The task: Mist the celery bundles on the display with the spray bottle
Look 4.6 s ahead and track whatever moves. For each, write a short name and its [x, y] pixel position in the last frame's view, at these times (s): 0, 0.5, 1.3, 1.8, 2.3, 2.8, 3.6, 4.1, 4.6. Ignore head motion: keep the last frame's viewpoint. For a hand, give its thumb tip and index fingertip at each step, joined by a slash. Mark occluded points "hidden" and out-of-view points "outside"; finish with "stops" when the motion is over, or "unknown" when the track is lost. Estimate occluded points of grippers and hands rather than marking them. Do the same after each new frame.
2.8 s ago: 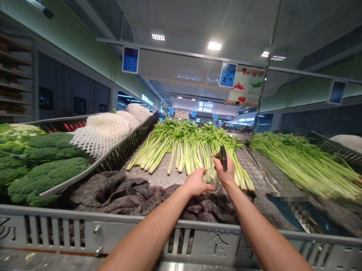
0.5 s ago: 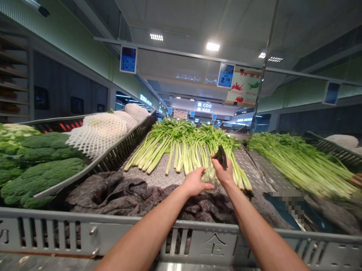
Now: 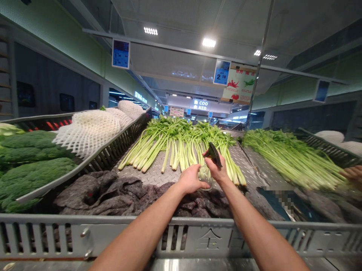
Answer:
clear spray bottle with black trigger head: [208, 169] [208, 169] [205, 172] [182, 164] [181, 168] [181, 171] [196, 161] [198, 168] [197, 167]
left hand: [211, 188]/[202, 167] [209, 186]/[202, 167] [207, 189]/[200, 169] [183, 179]/[180, 162] [183, 185]/[179, 170] [184, 188]/[179, 170] [197, 176]/[189, 159] [202, 183]/[193, 166] [200, 184]/[191, 164]
right hand: [207, 158]/[205, 154] [207, 158]/[206, 152] [204, 159]/[203, 154] [182, 149]/[183, 146] [180, 156]/[179, 150] [180, 157]/[177, 152] [195, 147]/[194, 142] [197, 154]/[195, 151] [196, 155]/[196, 150]

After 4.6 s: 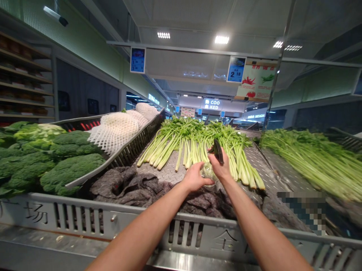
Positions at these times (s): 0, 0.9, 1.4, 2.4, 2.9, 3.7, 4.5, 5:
clear spray bottle with black trigger head: [211, 166] [211, 168] [213, 169] [211, 167] [213, 169] [213, 169] [228, 174] [242, 177]
left hand: [214, 183]/[205, 163] [213, 183]/[206, 165] [215, 184]/[207, 164] [213, 182]/[207, 165] [216, 184]/[208, 164] [216, 185]/[209, 165] [233, 190]/[221, 169] [245, 196]/[233, 171]
right hand: [210, 155]/[210, 149] [212, 155]/[211, 150] [213, 155]/[211, 151] [209, 157]/[209, 148] [214, 155]/[212, 151] [214, 156]/[213, 152] [229, 159]/[227, 156] [244, 164]/[243, 159]

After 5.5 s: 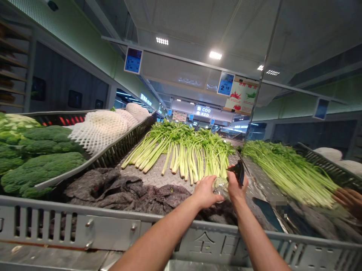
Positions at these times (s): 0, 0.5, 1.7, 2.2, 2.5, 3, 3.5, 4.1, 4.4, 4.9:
clear spray bottle with black trigger head: [225, 184] [225, 185] [212, 175] stops
left hand: [225, 200]/[217, 176] [225, 200]/[216, 177] [214, 190]/[204, 171] [214, 189]/[204, 171] [214, 189]/[203, 167] [214, 188]/[207, 170] stops
right hand: [230, 171]/[230, 166] [229, 171]/[228, 168] [213, 164]/[212, 160] [213, 164]/[213, 159] [213, 164]/[213, 159] [214, 163]/[213, 158] [214, 163]/[214, 158] [214, 164]/[214, 158] [214, 164]/[214, 158] [218, 163]/[218, 160]

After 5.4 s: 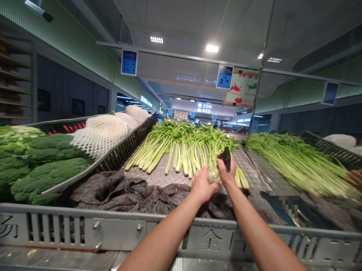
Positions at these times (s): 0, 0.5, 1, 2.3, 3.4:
clear spray bottle with black trigger head: [217, 172] [217, 172] [221, 171] [216, 173] [199, 167]
left hand: [218, 184]/[209, 166] [219, 186]/[209, 167] [219, 185]/[210, 167] [218, 191]/[208, 168] [201, 184]/[194, 163]
right hand: [218, 159]/[219, 154] [218, 160]/[218, 156] [225, 157]/[225, 157] [215, 161]/[213, 158] [198, 154]/[197, 151]

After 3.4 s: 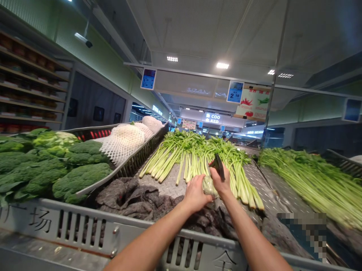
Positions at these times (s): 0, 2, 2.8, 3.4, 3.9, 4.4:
clear spray bottle with black trigger head: [212, 181] [195, 179] [177, 170] [185, 182] [187, 182] [193, 170]
right hand: [212, 168]/[211, 164] [192, 179]/[195, 165] [223, 173]/[223, 170] [221, 176]/[220, 173] [213, 176]/[213, 168] [204, 180]/[201, 172]

